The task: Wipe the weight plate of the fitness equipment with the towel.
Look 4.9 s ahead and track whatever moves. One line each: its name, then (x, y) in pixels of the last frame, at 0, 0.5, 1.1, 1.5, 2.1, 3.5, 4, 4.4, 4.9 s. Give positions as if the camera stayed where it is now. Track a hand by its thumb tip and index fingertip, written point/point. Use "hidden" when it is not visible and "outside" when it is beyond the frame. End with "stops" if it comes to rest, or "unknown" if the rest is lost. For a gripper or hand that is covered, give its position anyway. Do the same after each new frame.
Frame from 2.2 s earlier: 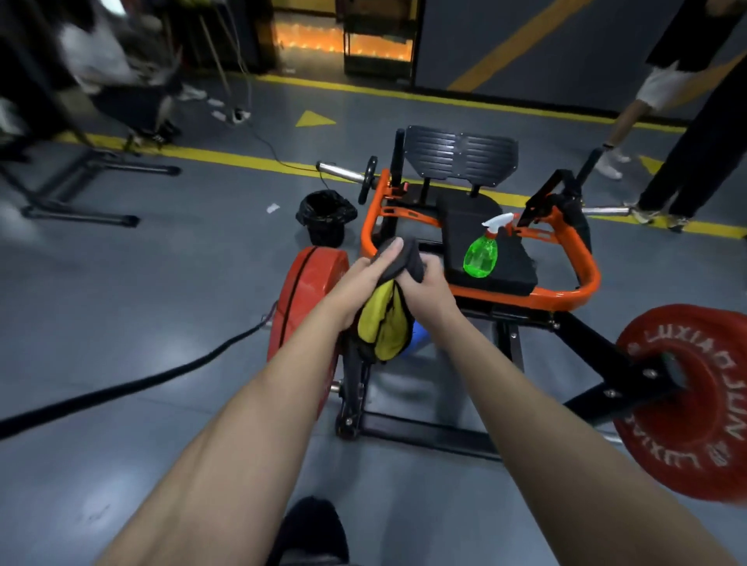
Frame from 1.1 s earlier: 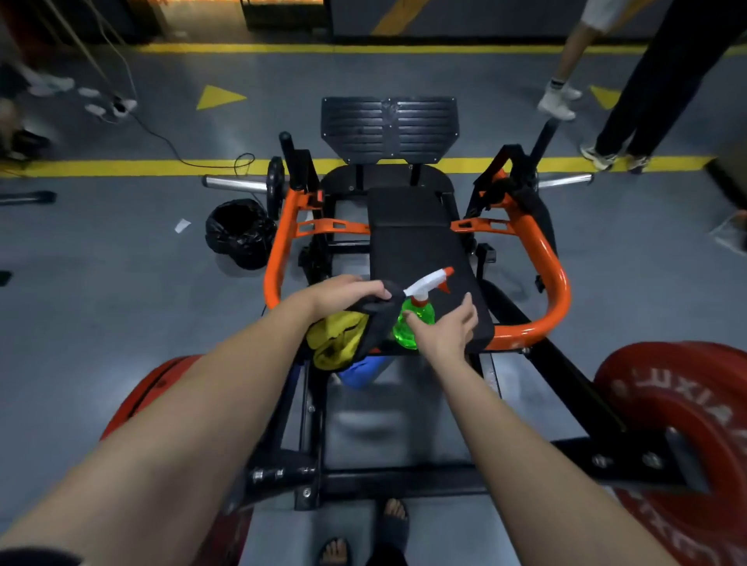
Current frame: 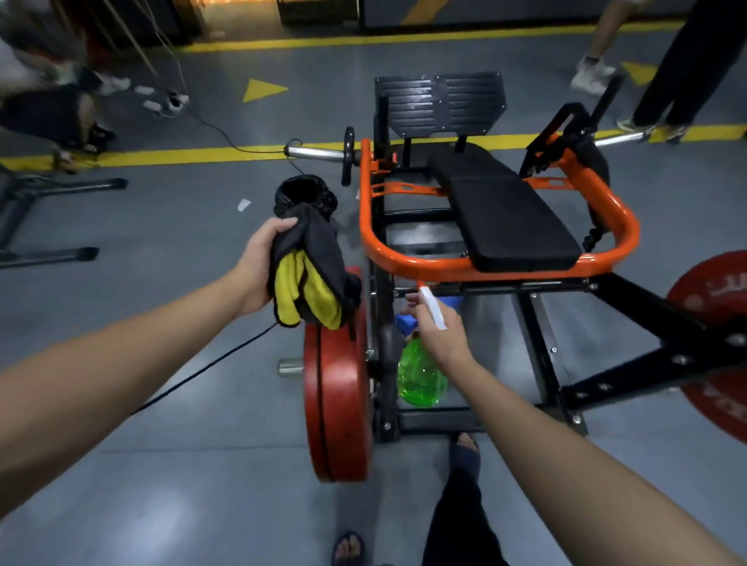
grey and yellow towel: (310, 271) (190, 371) (299, 382) (324, 359) (324, 366) (467, 210) (483, 217) (477, 233) (482, 237)
green spray bottle: (423, 362) (369, 451) (436, 472) (497, 469) (494, 460) (524, 227) (525, 235) (524, 229) (528, 225)
left hand: (296, 223)/(321, 233) (169, 309)/(219, 320) (303, 321)/(326, 339) (333, 313)/(286, 327) (333, 320)/(292, 331) (475, 177)/(453, 186) (496, 186)/(472, 192) (488, 203)/(464, 209) (493, 204)/(470, 211)
right hand: (414, 307)/(397, 308) (353, 376)/(353, 381) (406, 397)/(398, 402) (448, 391)/(448, 423) (455, 406)/(448, 412) (524, 192)/(520, 180) (513, 217)/(527, 222) (513, 213)/(525, 220) (520, 228)/(555, 228)

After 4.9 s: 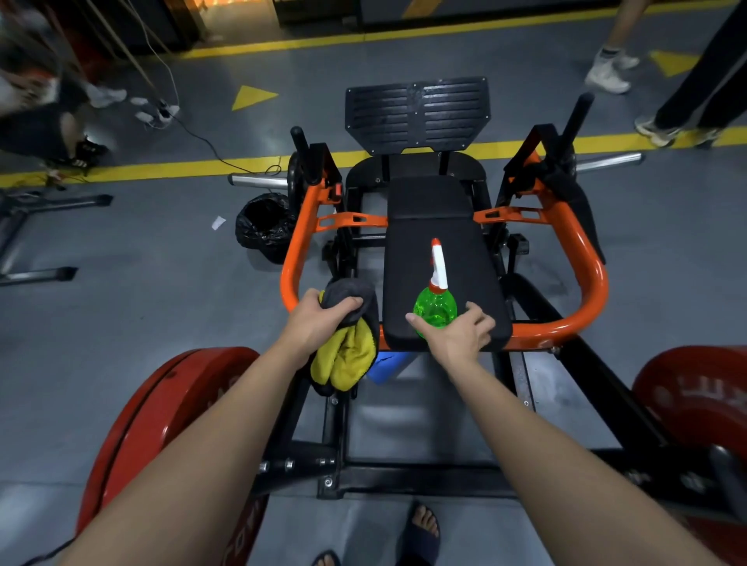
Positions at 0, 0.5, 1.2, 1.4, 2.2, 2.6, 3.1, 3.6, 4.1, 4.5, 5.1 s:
grey and yellow towel: (345, 338) (262, 397) (218, 442) (205, 439) (208, 429) (211, 436) (208, 428) (203, 438) (206, 437) (200, 445) (214, 442)
red weight plate: (169, 443) (161, 533) (152, 512) (154, 516) (155, 506) (150, 505) (183, 492) (164, 495) (164, 494) (145, 505) (166, 499)
left hand: (359, 298)/(337, 302) (228, 337)/(220, 370) (166, 404)/(167, 375) (172, 401)/(172, 372) (171, 401)/(180, 369) (146, 381)/(151, 393) (223, 357)/(204, 361) (188, 372)/(186, 355) (191, 367)/(195, 351) (158, 411)/(150, 383) (189, 371)/(185, 354)
right hand: (411, 317)/(465, 311) (273, 381)/(304, 372) (222, 400)/(246, 389) (197, 449)/(222, 430) (209, 417)/(228, 397) (210, 395)/(233, 370) (206, 414)/(229, 377) (203, 417)/(225, 377) (206, 418)/(227, 385) (199, 418)/(222, 386) (214, 407)/(229, 381)

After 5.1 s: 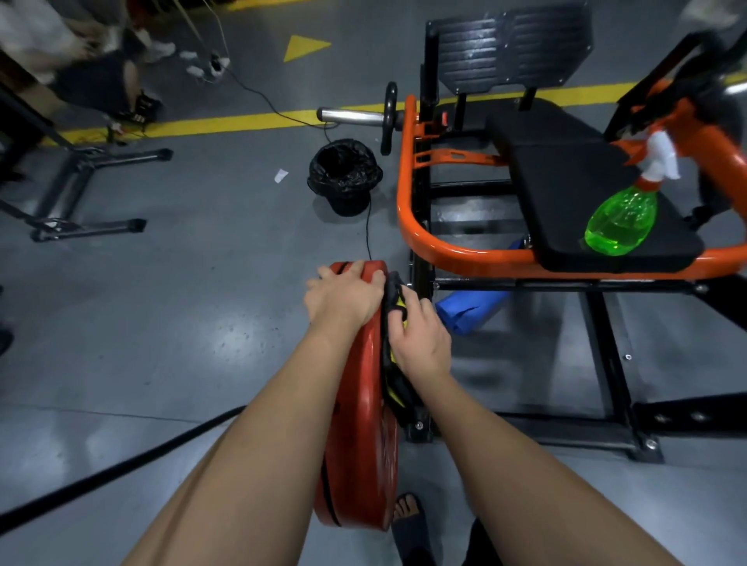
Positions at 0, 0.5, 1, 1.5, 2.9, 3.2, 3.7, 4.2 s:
grey and yellow towel: (396, 347) (394, 358) (395, 351) (397, 342) (393, 348) (392, 341) (393, 346) (408, 379)
left hand: (377, 268)/(357, 257) (376, 280)/(358, 266) (373, 282)/(357, 267) (374, 285)/(357, 267) (374, 312)/(311, 281) (378, 261)/(344, 260) (379, 282)/(352, 265) (361, 314)/(341, 290)
right hand: (397, 310)/(402, 288) (394, 343)/(398, 318) (398, 337)/(398, 314) (399, 308)/(399, 290) (397, 325)/(401, 305) (397, 325)/(400, 304) (396, 322)/(400, 298) (405, 321)/(395, 323)

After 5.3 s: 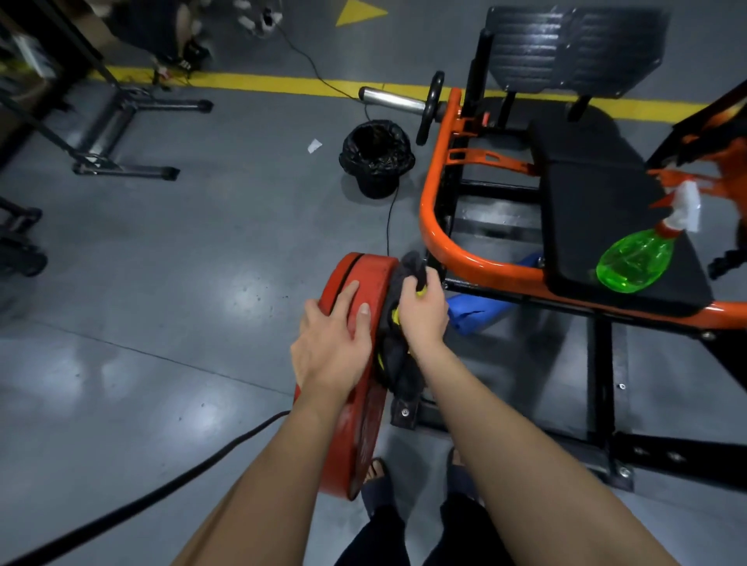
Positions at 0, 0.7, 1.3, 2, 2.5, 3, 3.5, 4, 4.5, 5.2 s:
grey and yellow towel: (400, 330) (399, 316) (397, 317) (403, 328) (396, 339) (391, 326) (389, 343) (399, 331) (402, 339) (392, 338)
red weight plate: (356, 376) (350, 380) (346, 377) (347, 379) (341, 384) (352, 386) (345, 382) stops
left hand: (361, 304)/(350, 281) (398, 264)/(363, 257) (388, 267)/(375, 253) (387, 278)/(371, 259) (384, 305)/(363, 276) (387, 254)/(334, 211) (405, 268)/(378, 272) (387, 284)/(372, 263) (383, 290)/(366, 265) (381, 284)/(349, 242)
right hand: (411, 280)/(411, 273) (390, 325)/(409, 297) (395, 314)/(405, 286) (403, 284)/(398, 277) (396, 293)/(399, 286) (389, 325)/(396, 305) (390, 326)/(399, 305) (406, 280)/(407, 266) (407, 284)/(403, 286) (400, 302)/(401, 299)

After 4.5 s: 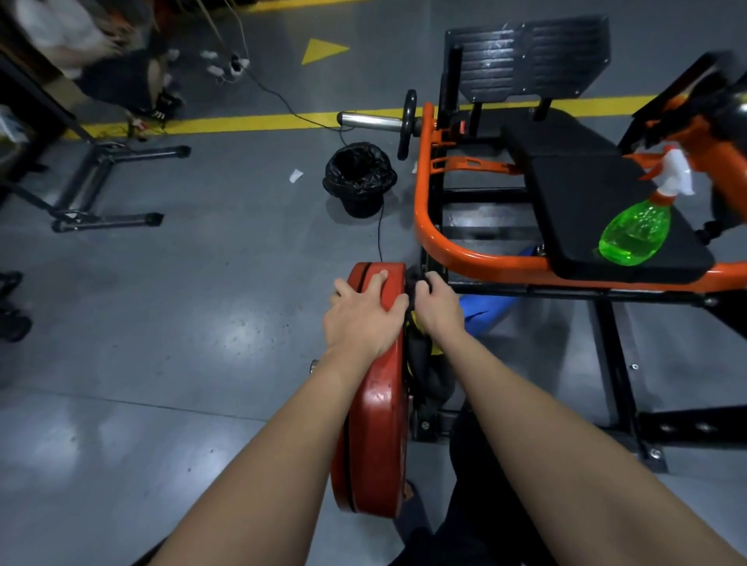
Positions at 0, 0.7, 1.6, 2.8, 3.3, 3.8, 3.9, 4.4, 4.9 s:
grey and yellow towel: (425, 341) (416, 341) (420, 341) (421, 336) (417, 348) (415, 354) (414, 351) (414, 349) (422, 338)
left hand: (403, 291)/(380, 270) (400, 285)/(361, 249) (404, 278)/(390, 268) (411, 270)/(381, 262) (407, 296)/(374, 266) (410, 288)/(351, 232) (415, 243)/(364, 216) (405, 266)/(391, 257) (406, 290)/(383, 274)
right hand: (422, 284)/(417, 288) (419, 303)/(418, 300) (421, 309)/(415, 295) (419, 295)/(416, 298) (415, 312)/(419, 301) (415, 316)/(415, 303) (417, 315)/(417, 302) (413, 314)/(415, 299) (423, 291)/(416, 282)

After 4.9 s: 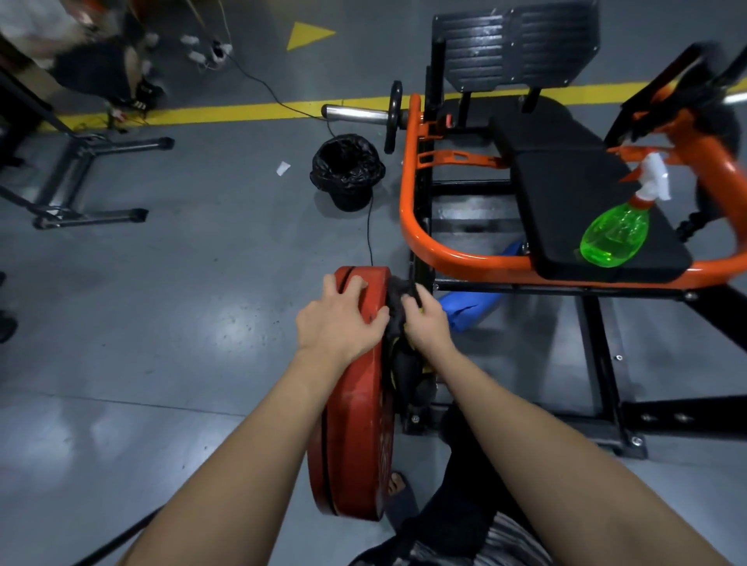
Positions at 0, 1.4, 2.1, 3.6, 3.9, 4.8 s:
grey and yellow towel: (404, 344) (400, 333) (395, 343) (394, 374) (397, 326) (395, 378)
left hand: (385, 300)/(362, 283) (345, 301)/(345, 292) (386, 286)/(368, 279) (363, 274)/(355, 265) (361, 281)/(353, 267) (384, 337)/(349, 295)
right hand: (404, 297)/(397, 288) (393, 321)/(402, 307) (391, 323)/(398, 305) (391, 345)/(386, 332) (395, 274)/(393, 266) (395, 340)/(389, 329)

